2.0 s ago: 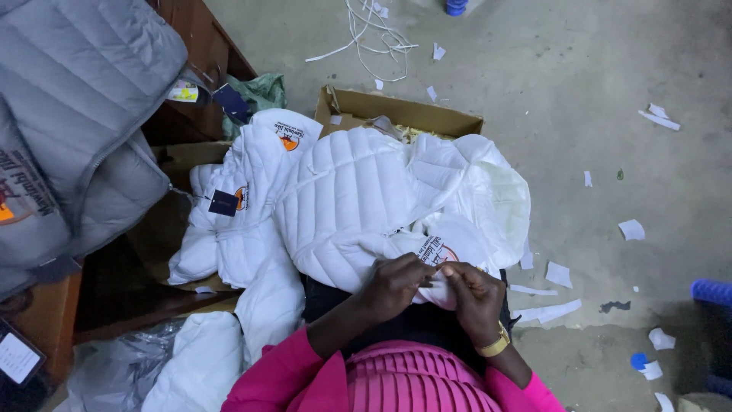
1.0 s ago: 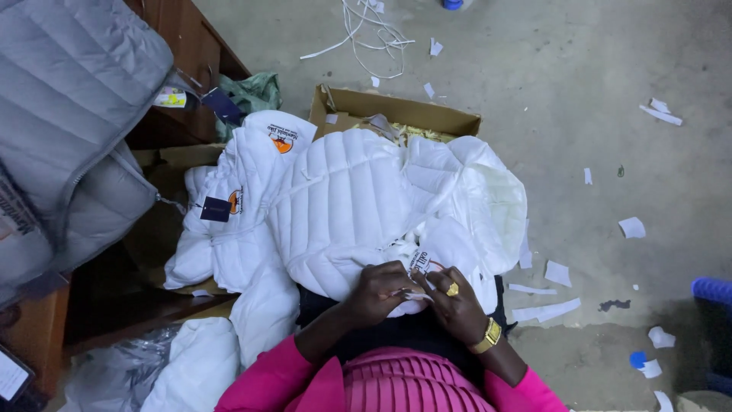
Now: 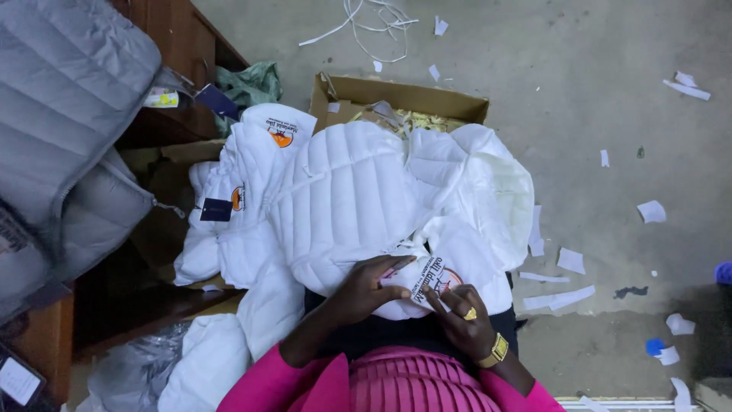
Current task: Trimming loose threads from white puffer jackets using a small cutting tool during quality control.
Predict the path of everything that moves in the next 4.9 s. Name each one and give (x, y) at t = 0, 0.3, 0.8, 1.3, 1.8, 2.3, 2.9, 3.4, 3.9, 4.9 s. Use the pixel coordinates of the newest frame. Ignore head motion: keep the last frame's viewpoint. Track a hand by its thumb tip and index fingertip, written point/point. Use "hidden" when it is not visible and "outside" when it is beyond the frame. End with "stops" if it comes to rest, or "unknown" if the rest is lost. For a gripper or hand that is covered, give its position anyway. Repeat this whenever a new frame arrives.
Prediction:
white puffer jacket with orange logo: (398, 214) (402, 213) (396, 216) (395, 214) (396, 213) (395, 209) (397, 210) (399, 206) stops
small thread snips: (389, 271) hidden hidden hidden hidden (370, 196) (373, 195) hidden hidden (443, 224)
white backing paper scraps: hidden hidden hidden (456, 248) (455, 251) (539, 349) hidden hidden (466, 211) (462, 243)
left hand: (409, 291)/(415, 257) (351, 225)/(360, 227) (430, 237)/(430, 232) (445, 246)/(444, 235) (456, 246)/(452, 246) (397, 201)/(392, 210) (395, 196)/(390, 202) (434, 258)/(428, 266) (395, 299)/(388, 311) (460, 238)/(458, 229)
right hand: (440, 301)/(428, 289) (422, 314)/(415, 302) (510, 257)/(504, 250) (467, 257)/(466, 244) (484, 247)/(475, 250) (542, 330)/(544, 335) (424, 273)/(406, 260) (427, 225)/(448, 204) (456, 202)/(466, 224) (459, 239)/(459, 240)

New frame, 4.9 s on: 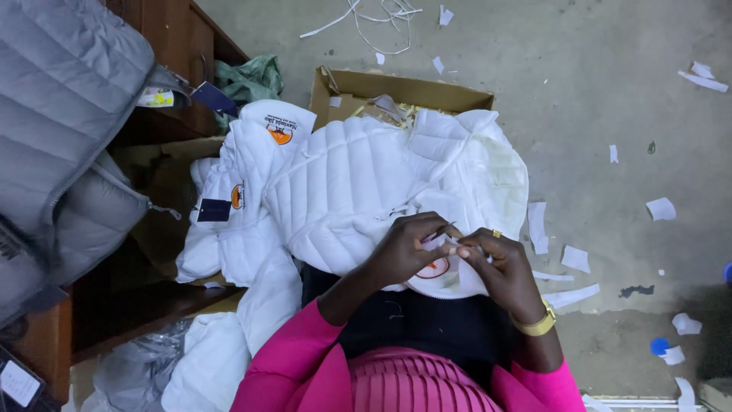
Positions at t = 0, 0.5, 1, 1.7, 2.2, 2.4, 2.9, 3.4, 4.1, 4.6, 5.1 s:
white puffer jacket with orange logo: (397, 200) (396, 197) (397, 198) (417, 212) (246, 324) outside (214, 359) stops
small thread snips: (440, 232) (377, 177) (403, 204) (368, 246) hidden hidden hidden hidden hidden hidden hidden
white backing paper scraps: (460, 252) (487, 348) (437, 288) (492, 287) (428, 258) (405, 248) (355, 226) (390, 182) (383, 161) (389, 149) (413, 126)
left hand: (457, 247)/(455, 237) (400, 183)/(396, 190) (421, 216)/(414, 218) (372, 259)/(372, 240) outside outside (337, 198)/(338, 197) (388, 167)/(387, 149) (382, 137)/(382, 139) (367, 128)/(370, 144) (362, 136)/(359, 142)
right hand: (456, 247)/(457, 248) (486, 307)/(481, 321) (430, 257)/(434, 263) (510, 260)/(499, 252) (312, 286)/(311, 276) (276, 318)/(276, 311) (351, 202)/(349, 201) (394, 163)/(387, 161) (399, 146)/(388, 149) (397, 152)/(398, 156) (432, 109)/(416, 115)

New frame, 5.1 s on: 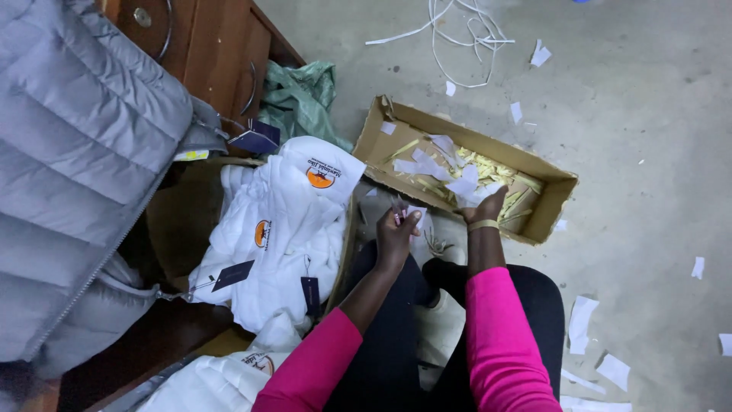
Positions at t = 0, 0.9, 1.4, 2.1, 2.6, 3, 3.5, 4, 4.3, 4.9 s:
white puffer jacket with orange logo: (272, 252) (268, 255) (289, 263) (395, 309) (394, 328) (374, 362) (382, 345) (401, 393) (411, 367) (480, 405)
white backing paper scraps: (475, 192) (463, 196) (478, 267) hidden hidden hidden hidden hidden hidden hidden
left hand: (418, 213)/(413, 218) (327, 223)/(308, 206) (360, 319)/(356, 309) outside outside outside outside outside outside outside
right hand: (504, 183)/(482, 179) (467, 200)/(491, 189) (435, 268)/(413, 267) outside outside outside outside outside outside outside

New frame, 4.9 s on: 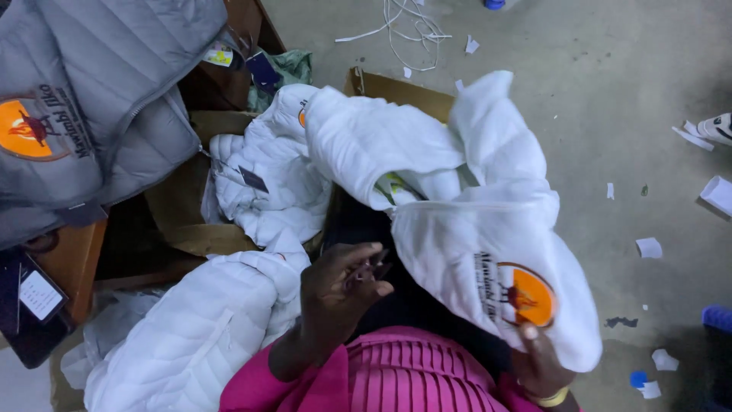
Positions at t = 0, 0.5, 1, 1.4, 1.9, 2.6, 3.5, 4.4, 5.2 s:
white puffer jacket with orange logo: (457, 212) (445, 201) (446, 207) stops
small thread snips: (372, 269) (448, 290) (453, 291) (453, 291) (453, 289) (441, 283) (450, 283) stops
left hand: (394, 287)/(379, 248) (448, 304)/(441, 278) (449, 305)/(445, 277) (450, 301)/(446, 277) (448, 296)/(449, 281) (439, 297)/(432, 273) (444, 297)/(442, 270) (445, 297)/(438, 272) (442, 295)/(437, 276)
right hand: (516, 309)/(514, 272) (479, 313)/(471, 290) (476, 308)/(466, 278) (473, 320)/(473, 295) (460, 323)/(476, 305) (480, 311)/(483, 284) (465, 315)/(488, 297) (487, 304)/(483, 276) (483, 307)/(474, 276)

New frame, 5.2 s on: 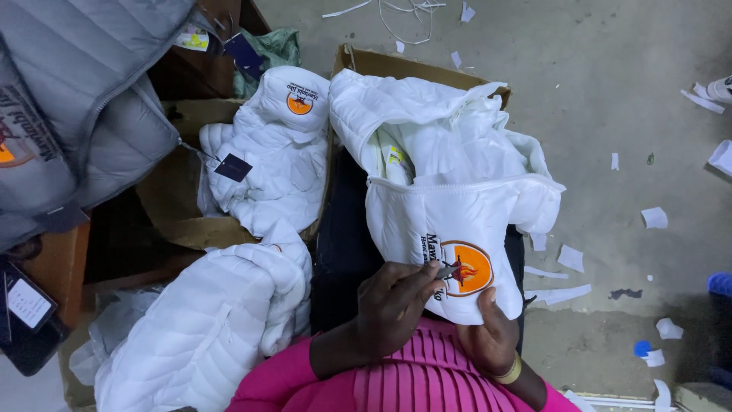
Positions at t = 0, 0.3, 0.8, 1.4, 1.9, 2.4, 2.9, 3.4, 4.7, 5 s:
right hand: (484, 293)/(473, 261) (495, 284)/(480, 247) (492, 284)/(479, 245) (488, 293)/(475, 265) (497, 284)/(484, 246) (491, 289)/(482, 257) (466, 305)/(487, 285) (497, 283)/(483, 248) (472, 301)/(489, 288) (484, 299)/(489, 276)

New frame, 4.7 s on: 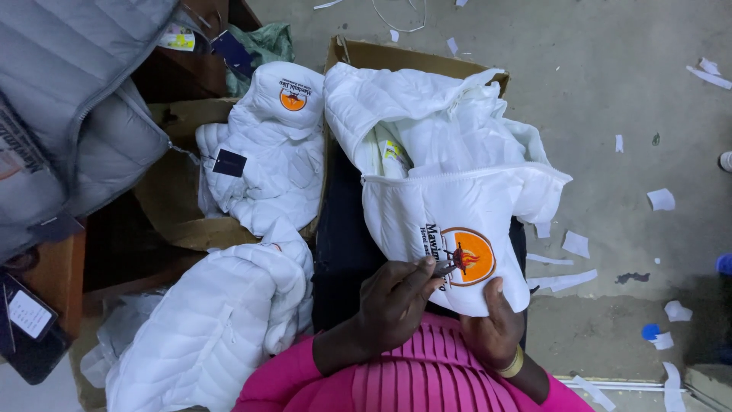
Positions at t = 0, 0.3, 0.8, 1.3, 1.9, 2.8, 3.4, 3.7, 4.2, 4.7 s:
small thread snips: (443, 268) (442, 268) (443, 271) (442, 270) (447, 270) (442, 264) (449, 266) (437, 273) (405, 257) (415, 258)
left hand: (438, 279)/(429, 261) (436, 277)/(431, 262) (440, 283)/(432, 263) (437, 283)/(432, 259) (446, 282)/(436, 262) (441, 278)/(430, 258) (447, 280)/(438, 262) (432, 278)/(433, 260) (413, 261)/(426, 256) (414, 258)/(420, 259)
right hand: (471, 294)/(488, 280) (483, 291)/(487, 268) (472, 296)/(489, 284) (499, 278)/(492, 244) (490, 286)/(486, 257) (501, 283)/(487, 247) (507, 284)/(485, 244) (516, 278)/(487, 236) (490, 256)/(454, 242) (488, 255)/(454, 245)

